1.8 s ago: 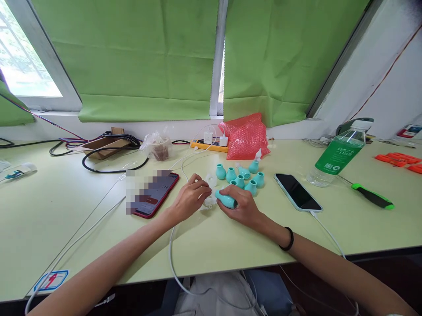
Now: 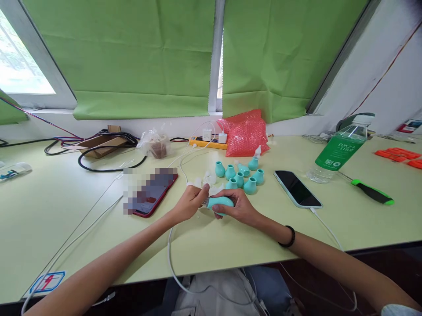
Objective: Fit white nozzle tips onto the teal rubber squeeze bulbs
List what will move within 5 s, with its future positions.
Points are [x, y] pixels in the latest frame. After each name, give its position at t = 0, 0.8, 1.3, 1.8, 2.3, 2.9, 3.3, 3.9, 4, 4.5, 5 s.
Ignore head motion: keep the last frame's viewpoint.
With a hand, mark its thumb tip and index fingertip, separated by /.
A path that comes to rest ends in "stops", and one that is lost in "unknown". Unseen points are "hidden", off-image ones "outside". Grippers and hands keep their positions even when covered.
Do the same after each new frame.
teal rubber squeeze bulb: [221, 204] [225, 176] [206, 162] stops
teal rubber squeeze bulb: [253, 164] [253, 164] [253, 164] [253, 164] [256, 145] [223, 215] [225, 209] [229, 197] [229, 198] [226, 200] [224, 201]
white nozzle tip: [258, 152] [258, 152] [258, 152] [258, 152] [268, 137] [211, 207] [213, 201] [216, 191] stops
left hand: [211, 186]/[201, 206] [214, 202]/[216, 185] [216, 209]/[219, 189] [218, 206]/[220, 186] [213, 195]/[215, 180] [213, 189]/[203, 206] [206, 184]/[201, 189] [211, 196]/[216, 186] [210, 195]/[216, 187] [211, 195]/[215, 196] [210, 196]/[213, 195]
right hand: [213, 210]/[210, 203] [223, 175]/[221, 164] [207, 158]/[206, 155] [248, 136]/[265, 116] [259, 141]/[257, 141] [210, 215]/[212, 214] [211, 207]/[209, 201] [220, 197]/[219, 192] stops

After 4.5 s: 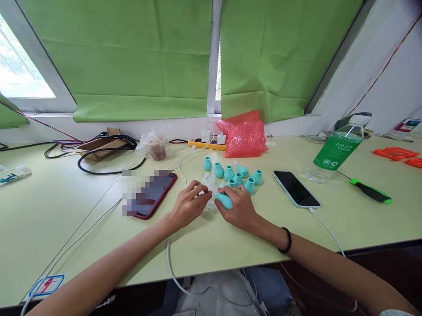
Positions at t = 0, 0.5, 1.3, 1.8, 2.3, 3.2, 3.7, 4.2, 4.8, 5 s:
teal rubber squeeze bulb: [225, 201] [223, 202] [225, 198] [220, 204] [219, 207] [233, 187] [250, 151] [250, 162] stops
teal rubber squeeze bulb: [243, 171] [243, 171] [243, 171] [243, 171] [243, 171] [243, 171] [243, 171] [243, 171] [238, 157] [236, 151]
white nozzle tip: [213, 193] [212, 194] [211, 191] [205, 199] [203, 201] hidden hidden hidden hidden hidden
white nozzle tip: [236, 165] [236, 165] [236, 165] [236, 165] [236, 165] [236, 165] [236, 165] [236, 165] [232, 151] [224, 135]
left hand: [210, 196]/[214, 197] [209, 197]/[212, 196] [204, 189]/[205, 190] [211, 194]/[203, 204] [211, 192]/[198, 202] [205, 192]/[208, 183] [216, 210]/[216, 185] [216, 209]/[216, 187] [215, 205]/[217, 185] [205, 189]/[209, 178]
right hand: [218, 199]/[218, 196] [218, 199]/[217, 193] [216, 199]/[218, 189] [210, 209]/[210, 198] [209, 211]/[209, 208] [227, 187]/[225, 181] [247, 149]/[247, 146] [245, 157]/[246, 151] [234, 157]/[240, 155] [232, 154]/[234, 144]

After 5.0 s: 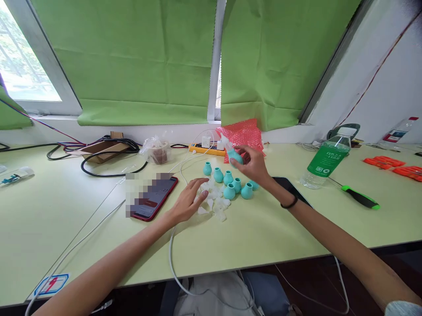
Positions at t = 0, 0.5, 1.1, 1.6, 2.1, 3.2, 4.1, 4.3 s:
teal rubber squeeze bulb: [235, 157] [227, 199] [231, 197] [226, 197] [226, 199] [224, 201] [229, 196] [229, 193]
white nozzle tip: [226, 143] [212, 192] [216, 190] [214, 193] [214, 194] [213, 196] [215, 193] [214, 187]
left hand: [206, 192]/[210, 182] [205, 186]/[199, 205] [198, 179]/[199, 195] [208, 197]/[214, 188] [210, 199]/[215, 194] [210, 197]/[211, 200] [209, 193]/[209, 196] [204, 192]/[205, 195]
right hand: [232, 160]/[234, 151] [221, 204]/[219, 194] [225, 202]/[221, 192] [223, 201]/[215, 192] [223, 202]/[216, 194] [222, 202]/[215, 198] [226, 199]/[222, 193] [224, 195]/[222, 187]

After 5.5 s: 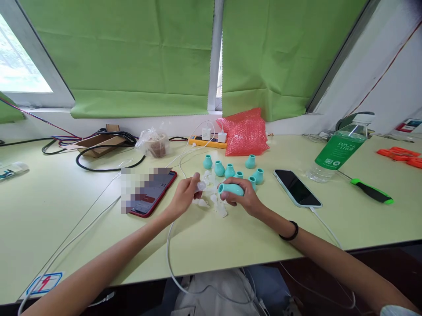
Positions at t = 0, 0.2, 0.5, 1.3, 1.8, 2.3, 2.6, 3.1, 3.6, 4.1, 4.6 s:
teal rubber squeeze bulb: [232, 189] [237, 181] [247, 160] [239, 162] stops
left hand: [201, 176]/[200, 193] [209, 193]/[211, 186] [215, 205]/[217, 186] [217, 211]/[229, 200] [212, 198]/[215, 182] [215, 210]/[214, 204] [214, 204]/[212, 205] [210, 192]/[211, 187] [213, 195]/[215, 193] [214, 195]/[218, 193] [215, 199]/[220, 194]
right hand: [222, 195]/[222, 191] [228, 182]/[229, 180] [241, 160]/[240, 154] [238, 159]/[240, 158] [221, 196]/[221, 196] [220, 203]/[219, 193] [222, 205]/[225, 202] [223, 197]/[220, 192] [223, 196]/[217, 194] stops

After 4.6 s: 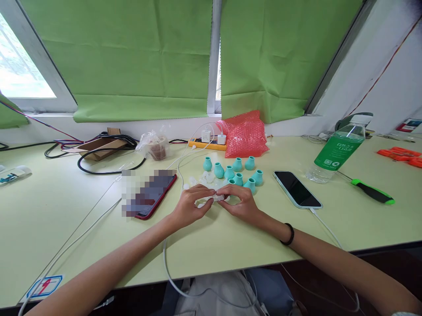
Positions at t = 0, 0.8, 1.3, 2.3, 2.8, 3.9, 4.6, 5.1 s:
teal rubber squeeze bulb: [231, 183] [231, 183] [231, 183] [234, 184] [233, 182] [228, 201] [227, 204] [234, 190]
white nozzle tip: [218, 197] [215, 200] [216, 199] [207, 192] [209, 189] [215, 198] [215, 198] [223, 183]
left hand: [214, 200]/[220, 196] [218, 199]/[218, 208] [216, 197]/[219, 199] [212, 195]/[207, 192] [212, 190]/[217, 184] [218, 201]/[221, 196] [217, 202]/[221, 192] [213, 206]/[217, 192]
right hand: [220, 199]/[216, 196] [220, 204]/[215, 203] [220, 203]/[217, 202] [229, 185]/[235, 178] [229, 187]/[234, 180] [224, 202]/[220, 198] [216, 209]/[218, 209] [222, 191]/[224, 193]

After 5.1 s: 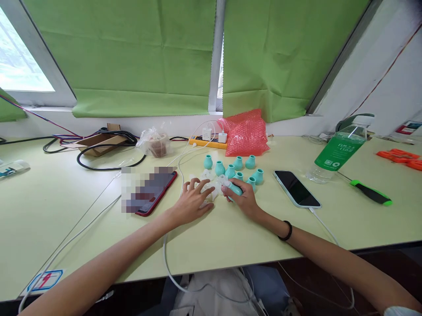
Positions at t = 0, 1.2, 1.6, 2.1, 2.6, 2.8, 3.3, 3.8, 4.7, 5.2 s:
teal rubber squeeze bulb: [235, 189] [230, 195] [232, 193] [230, 197] [229, 200] [230, 197] [230, 199] [230, 206] [240, 165] [228, 157]
white nozzle tip: [224, 181] [217, 189] [218, 187] [218, 190] [217, 194] [217, 192] [218, 195] [217, 194] [238, 146] [230, 145]
small translucent nozzle cap: [207, 193] [208, 186] [209, 184] [211, 187] [211, 192] [211, 189] [213, 192] [211, 190] [236, 137] [231, 141]
left hand: [214, 204]/[218, 190] [213, 187]/[212, 177] [210, 185]/[209, 181] [212, 187]/[212, 183] [211, 194]/[213, 189] [212, 190]/[214, 186] [215, 193]/[215, 190] [214, 192]/[219, 191] [215, 205]/[220, 193] [212, 205]/[211, 197]
right hand: [223, 189]/[225, 191] [217, 197]/[219, 196] [220, 194]/[221, 194] [220, 197]/[221, 191] [221, 200]/[220, 195] [219, 200]/[219, 194] [218, 202]/[220, 202] [218, 195]/[218, 206] [237, 155]/[235, 151] [228, 151]/[230, 148]

